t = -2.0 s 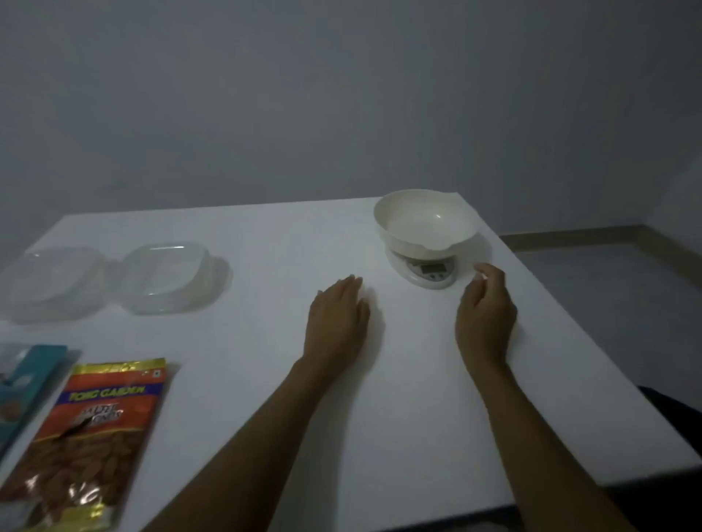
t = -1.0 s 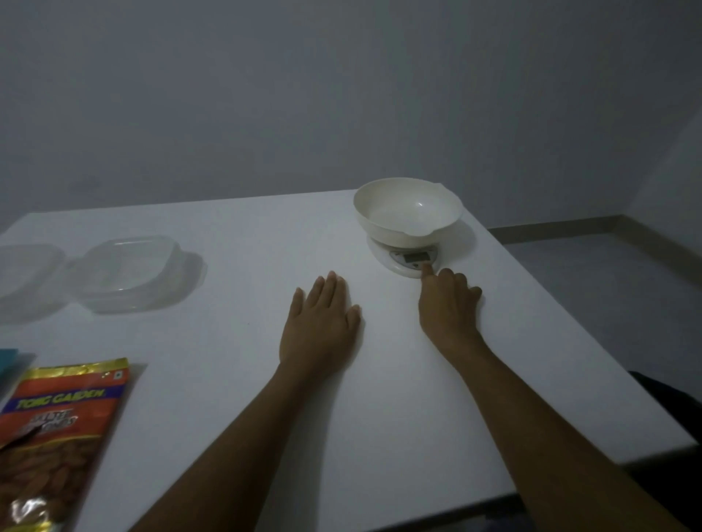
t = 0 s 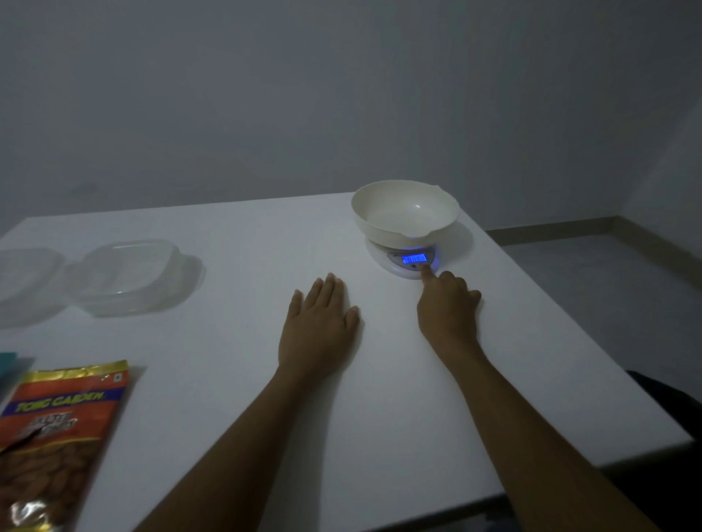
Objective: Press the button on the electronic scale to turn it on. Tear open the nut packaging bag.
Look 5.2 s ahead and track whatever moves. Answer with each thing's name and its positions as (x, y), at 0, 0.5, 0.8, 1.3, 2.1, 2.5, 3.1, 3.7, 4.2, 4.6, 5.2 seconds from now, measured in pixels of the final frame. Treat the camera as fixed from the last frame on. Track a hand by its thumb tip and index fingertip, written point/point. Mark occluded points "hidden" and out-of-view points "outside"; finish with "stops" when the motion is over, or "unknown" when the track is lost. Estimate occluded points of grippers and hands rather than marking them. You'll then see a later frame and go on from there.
orange Tong Garden almond bag: (46, 444) (46, 444) (46, 444) (46, 444) (46, 444) (46, 444) (97, 440) (192, 392) (280, 373) (274, 386) (263, 403)
left hand: (352, 305)/(338, 273) (351, 305)/(338, 273) (351, 306)/(337, 274) (352, 305)/(339, 273) (136, 326)/(150, 319) (51, 399)/(44, 365) (93, 396)/(36, 355) (223, 340)/(211, 327) (303, 333)/(296, 323) (298, 345)/(291, 333) (289, 357)/(282, 344)
right hand: (438, 289)/(430, 258) (437, 288)/(429, 257) (438, 288)/(429, 256) (438, 287)/(431, 254) (279, 296)/(267, 278) (141, 350)/(156, 325) (132, 364)/(127, 350) (262, 288)/(260, 284) (323, 316)/(319, 318) (349, 268)/(322, 311) (325, 275)/(318, 290)

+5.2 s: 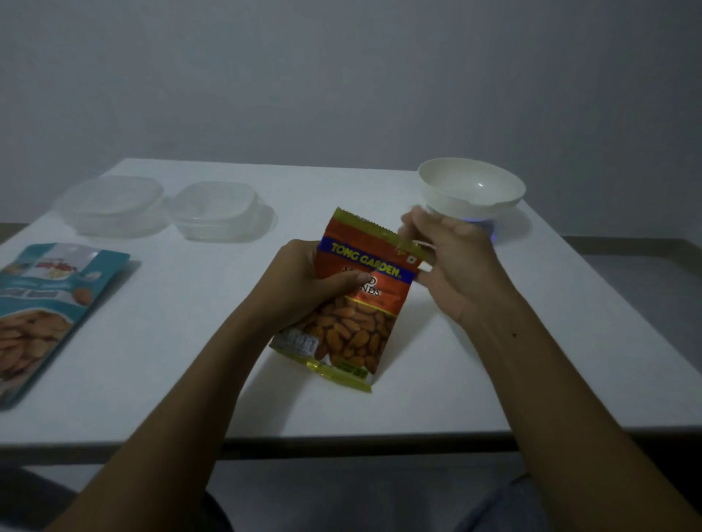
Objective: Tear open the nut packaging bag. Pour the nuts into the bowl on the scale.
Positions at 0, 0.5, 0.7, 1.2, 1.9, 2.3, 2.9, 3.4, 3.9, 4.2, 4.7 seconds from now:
orange Tong Garden almond bag: (353, 301) (367, 305) (368, 304) (331, 259) (472, 184) (520, 144) (507, 124) (502, 126) (505, 120) (509, 123) (520, 123)
left hand: (371, 275)/(365, 265) (369, 233)/(376, 246) (352, 227)/(366, 248) (289, 200)/(308, 212) (399, 141)/(413, 148) (436, 141)/(440, 130) (432, 109)/(455, 134) (433, 131)/(446, 138) (432, 135)/(447, 143) (440, 128)/(453, 143) (462, 118)/(473, 141)
right hand: (408, 213)/(401, 224) (410, 191)/(395, 202) (409, 189)/(397, 197) (398, 209)/(404, 224) (527, 170)/(511, 177) (557, 137)/(550, 143) (555, 126)/(519, 132) (554, 119)/(520, 129) (557, 118)/(530, 123) (569, 120)/(530, 128) (569, 118)/(540, 119)

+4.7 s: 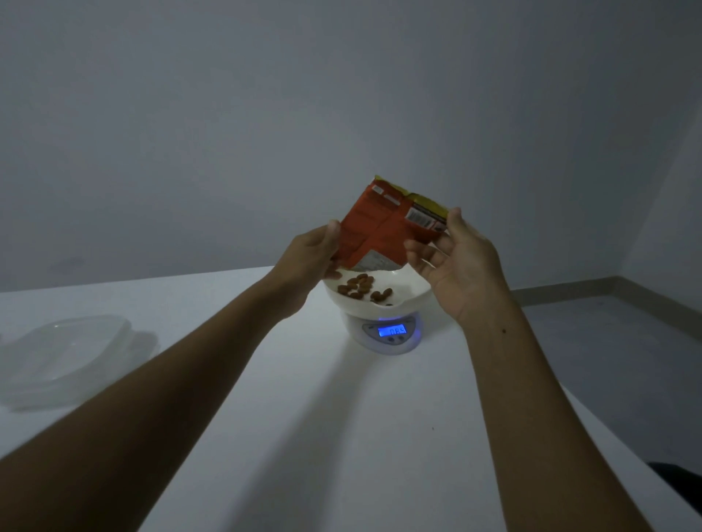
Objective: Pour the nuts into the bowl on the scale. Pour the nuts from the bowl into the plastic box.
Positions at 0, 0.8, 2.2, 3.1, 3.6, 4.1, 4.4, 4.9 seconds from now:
orange Tong Garden almond bag: (387, 227) (391, 225) (392, 231) (437, 273) (564, 468) (551, 491) (548, 496) (550, 504)
left hand: (338, 221)/(361, 239) (346, 220)/(366, 236) (349, 208)/(384, 220) (438, 286)/(427, 233) (566, 490)/(526, 396) (557, 502)/(521, 429) (553, 504)/(522, 433) (469, 446)/(456, 379)
right hand: (449, 209)/(422, 211) (448, 204)/(427, 199) (443, 209)/(424, 205) (465, 278)/(470, 244) (600, 451)/(595, 405) (532, 475)/(528, 391) (539, 472)/(518, 393) (556, 426)/(518, 367)

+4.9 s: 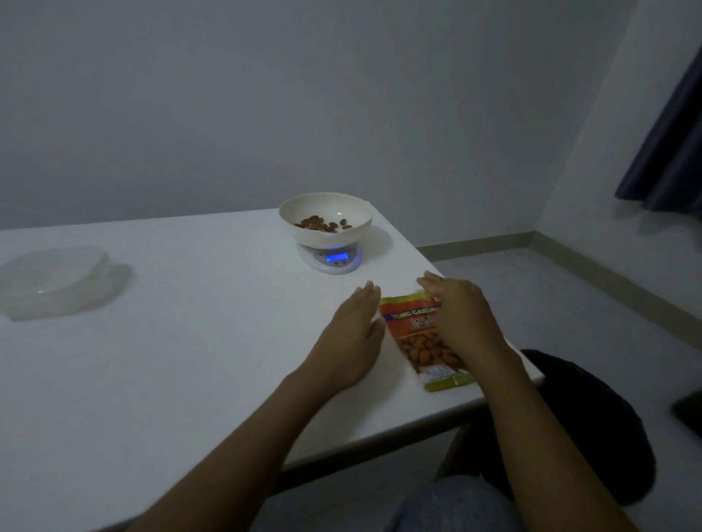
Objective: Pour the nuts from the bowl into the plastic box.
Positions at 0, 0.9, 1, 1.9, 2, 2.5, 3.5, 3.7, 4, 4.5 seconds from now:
orange Tong Garden almond bag: (428, 339) hidden hidden (401, 332) stops
translucent plastic box with slotted insert: (52, 286) (52, 286) (52, 286) (194, 300) (204, 304) (206, 308) (210, 304) stops
clear plastic lid: (48, 271) (48, 271) (45, 271) (185, 286) (195, 290) (187, 291) (179, 237) (181, 196) (203, 232) (212, 251)
left hand: (382, 311)/(378, 275) outside outside (125, 297)/(135, 307) (137, 301)/(148, 314) (147, 304)/(154, 320) stops
right hand: (441, 302)/(423, 270) (84, 258)/(110, 250) (76, 260)/(106, 256) (230, 284)/(243, 265) (238, 288)/(253, 268) (165, 314)/(185, 282) (225, 222)/(225, 218) (220, 175)/(222, 167) (234, 224)/(243, 223) (244, 242)/(260, 232)

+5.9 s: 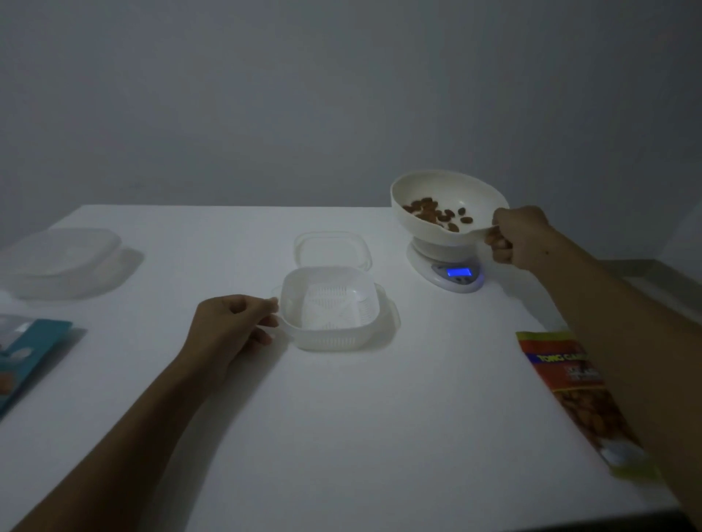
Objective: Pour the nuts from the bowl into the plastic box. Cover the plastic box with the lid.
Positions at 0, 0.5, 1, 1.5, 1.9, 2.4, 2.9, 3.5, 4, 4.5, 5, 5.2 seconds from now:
white scale bowl: (450, 208) (367, 204) (354, 204) (354, 200) (345, 201) (390, 186) (451, 215) (455, 228) stops
right hand: (498, 229)/(494, 227) (408, 252)/(398, 247) (403, 257)/(412, 241) (407, 257)/(416, 238) (402, 242)/(421, 225) (444, 237)/(449, 225) (499, 226)/(494, 234) (501, 239)/(497, 243) (502, 240)/(495, 246) (521, 215)/(518, 228) (372, 229)/(375, 238) (373, 252)/(372, 254)

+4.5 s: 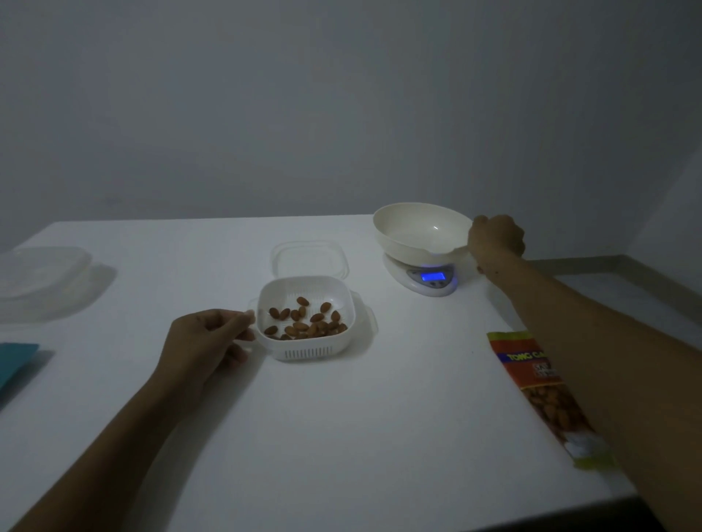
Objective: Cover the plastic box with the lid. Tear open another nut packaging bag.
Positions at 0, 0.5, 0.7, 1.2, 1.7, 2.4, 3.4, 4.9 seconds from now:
translucent plastic box with slotted insert: (305, 318) (308, 318) (308, 318) (309, 318) (308, 320) (306, 319) (313, 319) (137, 285)
clear plastic lid: (309, 260) (309, 260) (306, 258) (301, 226) (301, 299) (299, 305) (312, 303) (134, 271)
left hand: (249, 313)/(253, 328) (249, 312)/(255, 328) (249, 312)/(253, 329) (247, 312)/(253, 329) (249, 312)/(253, 327) (242, 307)/(248, 319) (270, 306)/(241, 283) (81, 295)/(80, 298)
right hand: (488, 220)/(487, 231) (347, 238)/(350, 246) (349, 260)/(348, 262) (339, 218)/(342, 222) (340, 316)/(331, 298) (336, 336)/(321, 322) (348, 299)/(358, 275) (188, 264)/(209, 254)

